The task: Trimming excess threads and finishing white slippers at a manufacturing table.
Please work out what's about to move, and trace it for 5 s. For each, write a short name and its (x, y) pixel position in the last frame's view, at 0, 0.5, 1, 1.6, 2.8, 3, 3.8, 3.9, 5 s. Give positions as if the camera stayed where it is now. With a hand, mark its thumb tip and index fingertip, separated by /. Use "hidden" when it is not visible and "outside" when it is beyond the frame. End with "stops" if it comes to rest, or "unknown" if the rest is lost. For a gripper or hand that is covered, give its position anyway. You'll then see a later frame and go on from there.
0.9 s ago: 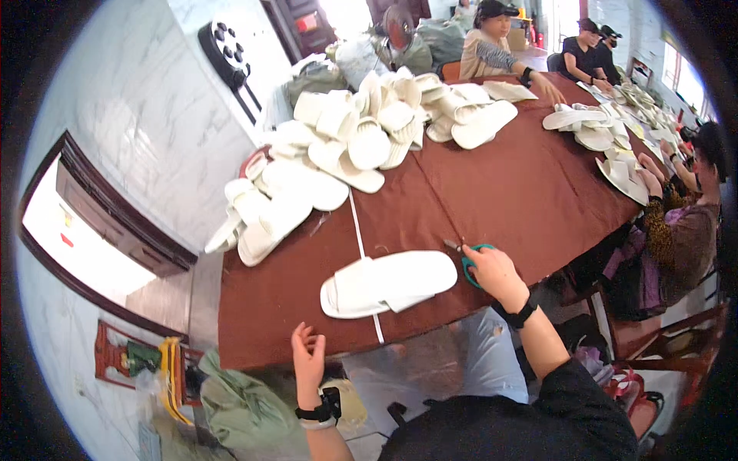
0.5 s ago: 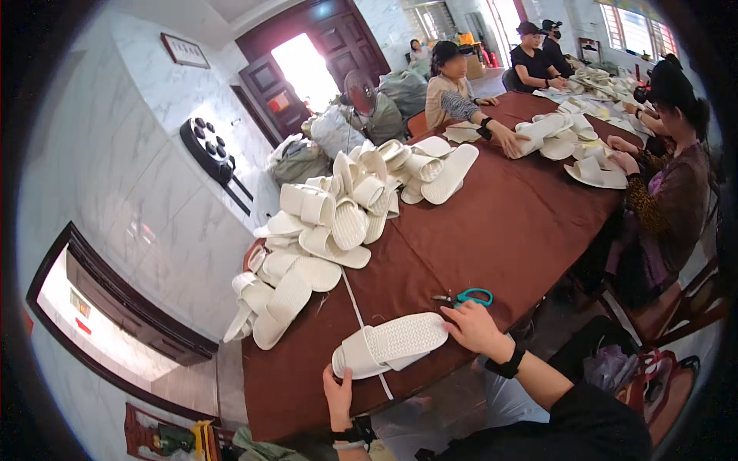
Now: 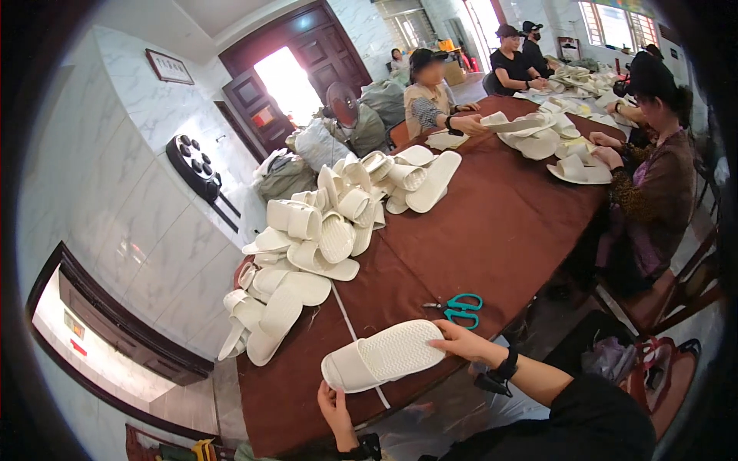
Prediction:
white slipper: (384, 356) (476, 247) (525, 172) stops
teal-handled scissors: (457, 309) (457, 309) (457, 309) (457, 309) (457, 309) (457, 309) (457, 309) (457, 309) (418, 381)
white slipper: (336, 235) (336, 235) (336, 235) (336, 235) (400, 327) (421, 369) (395, 380) stops
left hand: (339, 389)/(325, 382) (361, 391)/(342, 378) (363, 391)/(348, 383) (361, 393)/(347, 385) (364, 392)/(348, 384) (356, 395)/(338, 386) (355, 404)/(340, 394) (354, 403)/(338, 393) (356, 373)/(355, 370)
right hand: (430, 342)/(426, 326) (522, 268)/(514, 263) (534, 196)/(535, 192) (409, 244)/(410, 245) (457, 312)/(445, 310) (491, 345)/(477, 341) (429, 345)/(426, 329) (429, 344)/(426, 328) (420, 389)/(406, 378)

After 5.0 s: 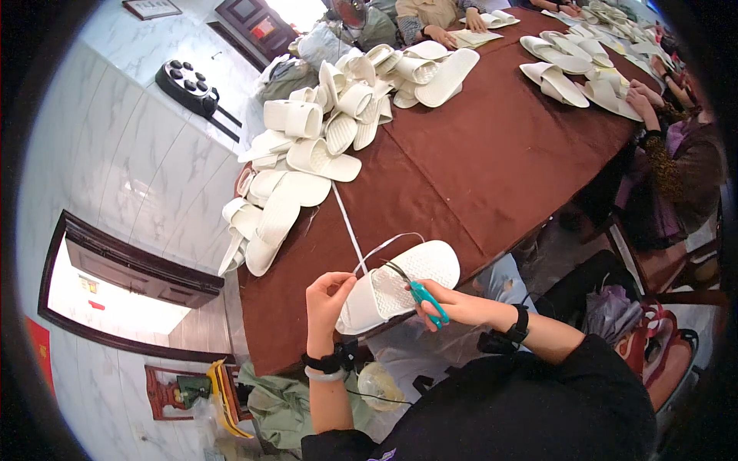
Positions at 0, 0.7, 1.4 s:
teal-handled scissors: (420, 295) (400, 309) (389, 304)
thin white excess thread: (378, 247) (307, 337) (274, 448)
left hand: (354, 281)/(353, 276) (286, 322)/(284, 317) (280, 451)/(280, 451)
right hand: (421, 305)/(407, 290) (404, 319)/(398, 291) (401, 311)/(386, 292)

